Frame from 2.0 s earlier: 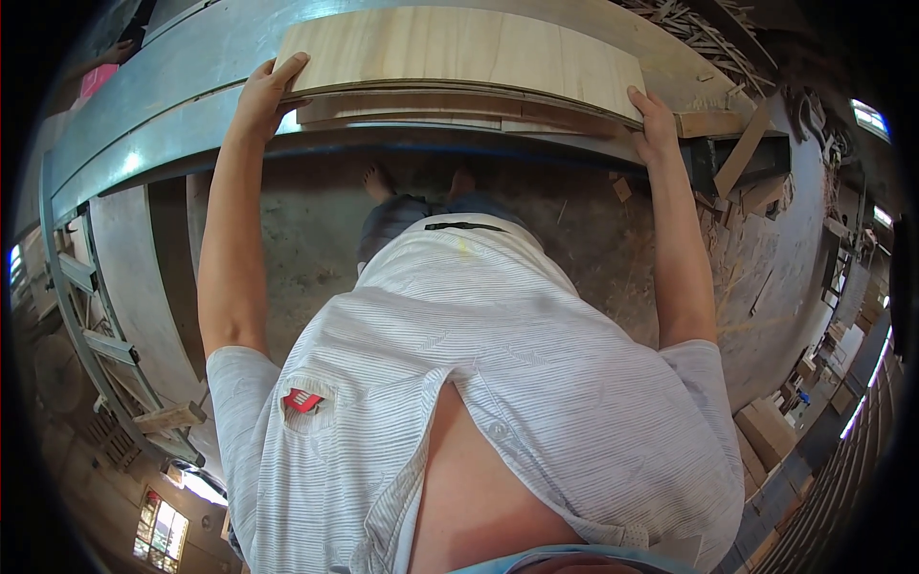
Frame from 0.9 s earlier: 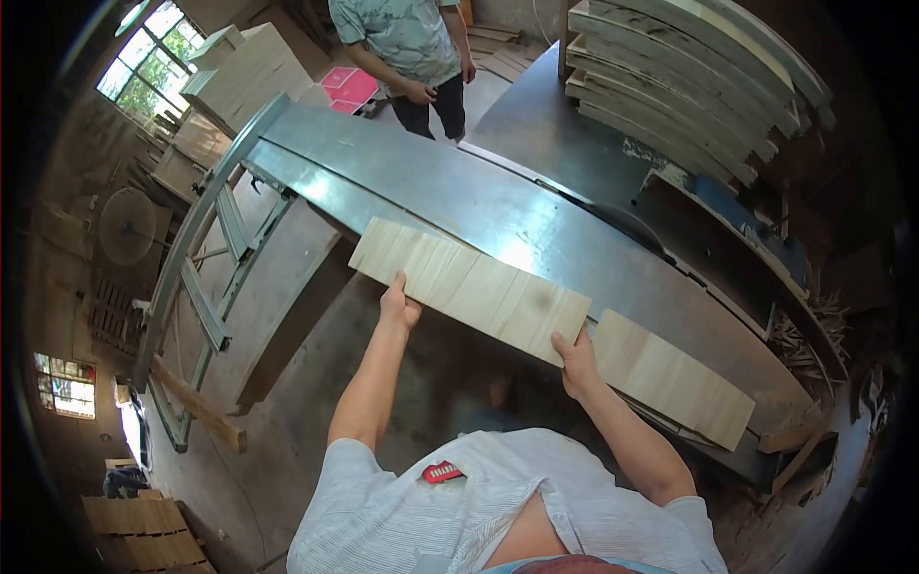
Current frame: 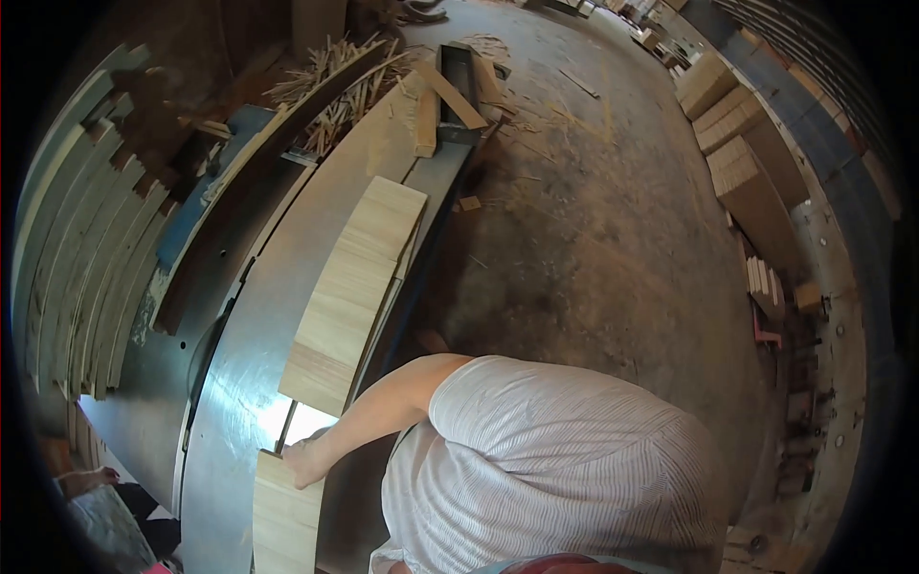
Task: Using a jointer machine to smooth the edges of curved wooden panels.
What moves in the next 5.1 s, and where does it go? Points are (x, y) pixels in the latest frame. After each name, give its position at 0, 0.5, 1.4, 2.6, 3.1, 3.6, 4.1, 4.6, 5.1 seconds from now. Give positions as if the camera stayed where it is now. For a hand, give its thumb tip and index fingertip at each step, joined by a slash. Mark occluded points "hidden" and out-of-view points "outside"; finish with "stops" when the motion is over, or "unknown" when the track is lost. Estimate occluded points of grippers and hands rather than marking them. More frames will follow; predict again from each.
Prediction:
stack of pale wooden panels: (286, 528) (295, 414) (355, 262) (335, 295) (338, 287) (334, 289) (353, 305) (338, 350) (314, 510)
left hand: (283, 561)/(285, 554) (285, 510)/(288, 495) (366, 353)/(365, 351) (324, 395)/(317, 423) (315, 399)/(306, 422) (311, 406)/(301, 428) (351, 462)/(336, 465) (353, 520)/(343, 514) (334, 565)/(323, 551)
right hand: (308, 480)/(299, 463) (318, 338)/(317, 318) (405, 192)/(401, 191) (393, 191)/(398, 191) (395, 189)/(399, 189) (401, 187)/(396, 190) (433, 195)/(417, 198) (400, 231)/(388, 233) (359, 407)/(340, 389)

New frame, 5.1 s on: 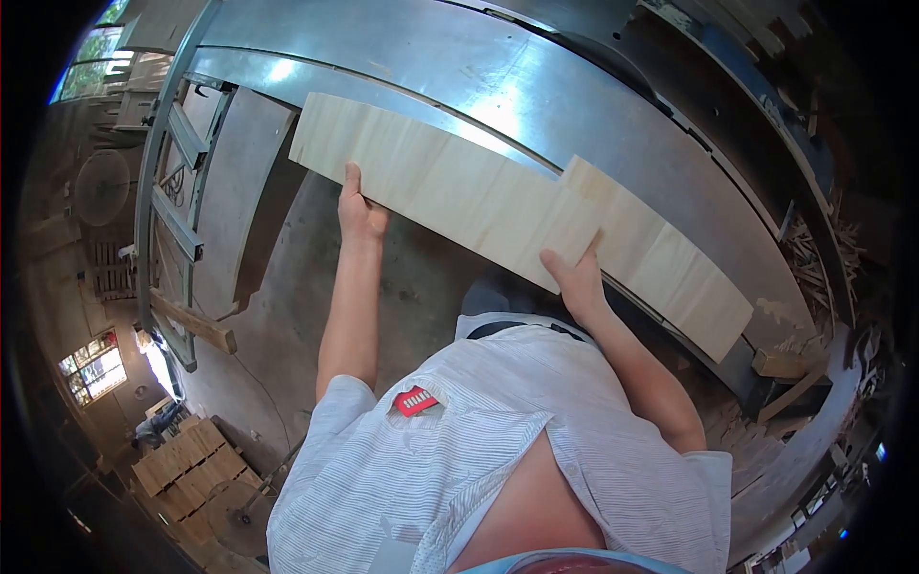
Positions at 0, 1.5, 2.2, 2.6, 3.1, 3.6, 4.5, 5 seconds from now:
stack of pale wooden panels: (438, 179) (404, 138) stops
stack of pale wooden panels: (661, 261) (694, 287) (683, 290) (705, 282) (686, 282) (678, 293) (663, 312) (671, 312)
left hand: (349, 163)/(367, 151) (569, 206)/(541, 160) (561, 191)/(528, 166) (592, 167)/(557, 142) (566, 180)/(538, 174) (563, 202)/(530, 177) (537, 248)/(534, 237) (542, 239)/(537, 225)
right hand: (549, 250)/(568, 227) (721, 323)/(723, 326) (720, 325)/(721, 330) (745, 318)/(744, 322) (726, 320)/(725, 325) (715, 331)/(714, 339) (715, 343)/(712, 346) (715, 344)/(710, 337)

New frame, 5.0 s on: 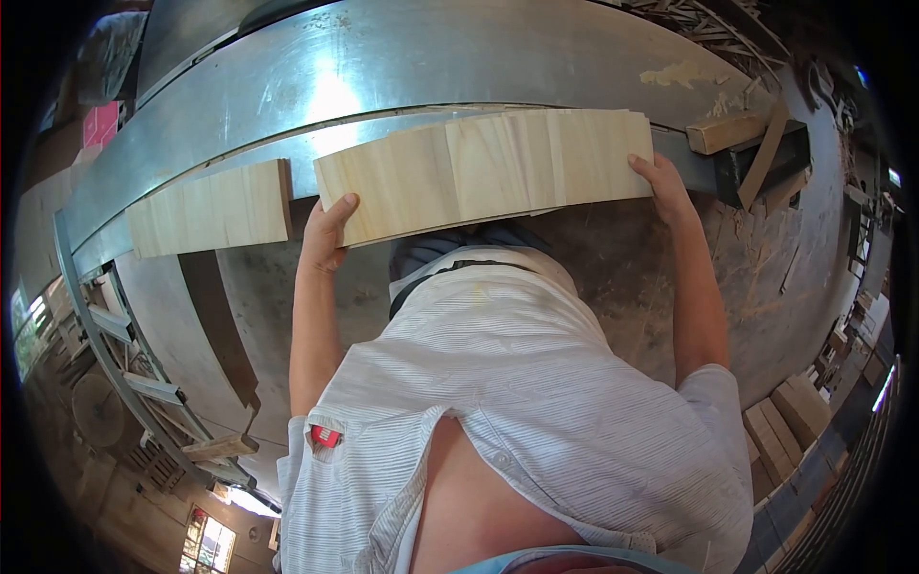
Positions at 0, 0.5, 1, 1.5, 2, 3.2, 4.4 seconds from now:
stack of pale wooden panels: (488, 168) (493, 153) (496, 140) (481, 138) (339, 170) (221, 209) (214, 214)
left hand: (353, 194)/(355, 182) (368, 175)/(367, 160) (369, 164)/(370, 150) (351, 163)/(353, 146) (220, 220)/(225, 202) (142, 236)/(149, 226) (147, 226)/(151, 214)
right hand: (634, 157)/(627, 153) (644, 149)/(635, 147) (639, 143)/(631, 140) (631, 142)/(623, 139) (528, 128)/(521, 120) (336, 192)/(353, 180) (295, 207)/(316, 198)

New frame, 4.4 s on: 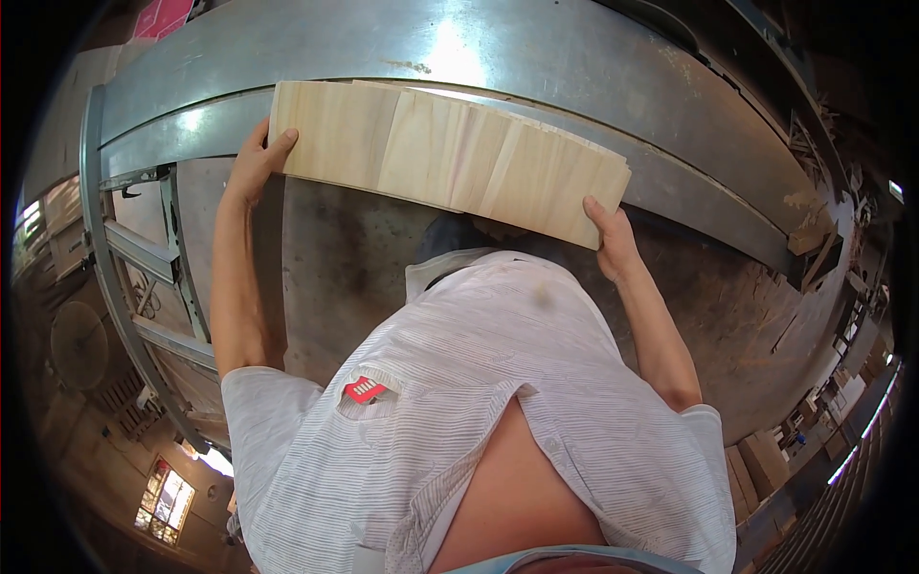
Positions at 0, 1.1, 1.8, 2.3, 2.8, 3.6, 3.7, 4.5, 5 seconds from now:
stack of pale wooden panels: (448, 154) (429, 99) (402, 104) (373, 98) (376, 96) (409, 95) (410, 95) (399, 82) (392, 84)
left hand: (294, 126)/(288, 114) (264, 47)/(245, 70) (247, 44)/(245, 69) (239, 91)/(220, 48) (257, 110)/(249, 61) (260, 105)/(250, 58) (259, 103)/(249, 57) (244, 81)/(238, 34) (279, 91)/(293, 30)
right hand: (588, 199)/(578, 191) (597, 147)/(579, 187) (537, 159)/(569, 88) (509, 160)/(526, 108) (520, 166)/(536, 103) (567, 191)/(620, 155) (565, 188)/(619, 153) (539, 176)/(609, 151) (546, 176)/(593, 140)

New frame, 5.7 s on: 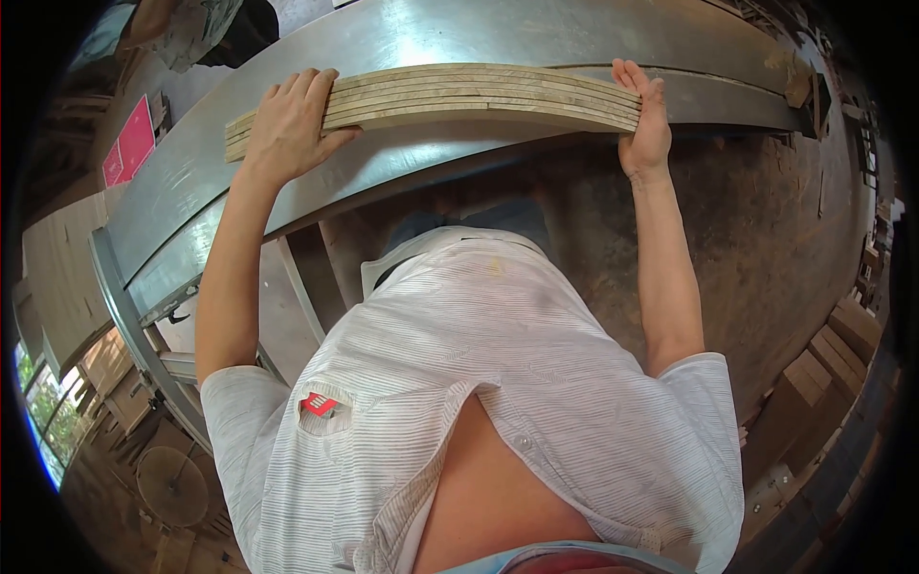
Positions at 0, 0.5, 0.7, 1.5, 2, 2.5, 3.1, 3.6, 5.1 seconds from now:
stack of pale wooden panels: (438, 90) (437, 93) (434, 92) (424, 93) (427, 93) (425, 94) (429, 95) (417, 97) (450, 91)
left hand: (349, 125)/(334, 73) (353, 125)/(330, 82) (355, 125)/(332, 82) (348, 130)/(340, 64) (460, 153)/(473, 96) (479, 149)/(477, 94) (388, 174)/(354, 120) (307, 153)/(257, 109) (273, 151)/(249, 115)
right hand: (665, 83)/(627, 64) (515, 112)/(522, 60) (510, 113)/(511, 60) (494, 111)/(512, 68) (494, 111)/(511, 70) (499, 110)/(512, 69) (506, 113)/(515, 68) (507, 122)/(519, 81) (592, 131)/(624, 86)

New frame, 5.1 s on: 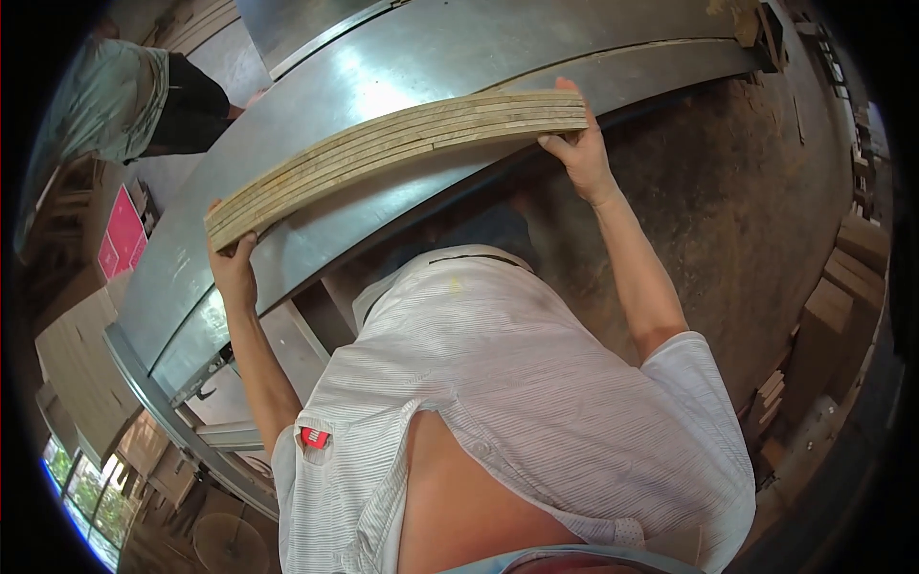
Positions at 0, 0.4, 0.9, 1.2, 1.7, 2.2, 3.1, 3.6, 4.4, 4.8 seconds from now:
stack of pale wooden panels: (395, 141) (387, 156) (387, 168) (378, 168) (378, 167) (379, 169) (359, 172) (352, 171) (361, 163) (379, 164)
left hand: (252, 235)/(222, 206) (247, 248)/(217, 216) (263, 250)/(226, 219) (256, 265)/(223, 233) (212, 201)/(249, 236) (235, 210)/(247, 233) (236, 205)/(253, 226) (208, 209)/(241, 214) (207, 196)/(240, 211) (222, 200)/(242, 214)
right hand: (540, 138)/(560, 84) (577, 99)/(559, 109) (547, 94)/(536, 142) (542, 100)/(536, 130) (540, 101)/(533, 131) (543, 89)/(546, 122) (403, 130)/(394, 122) (356, 143)/(356, 137) (376, 117)/(383, 119) (535, 98)/(547, 127)

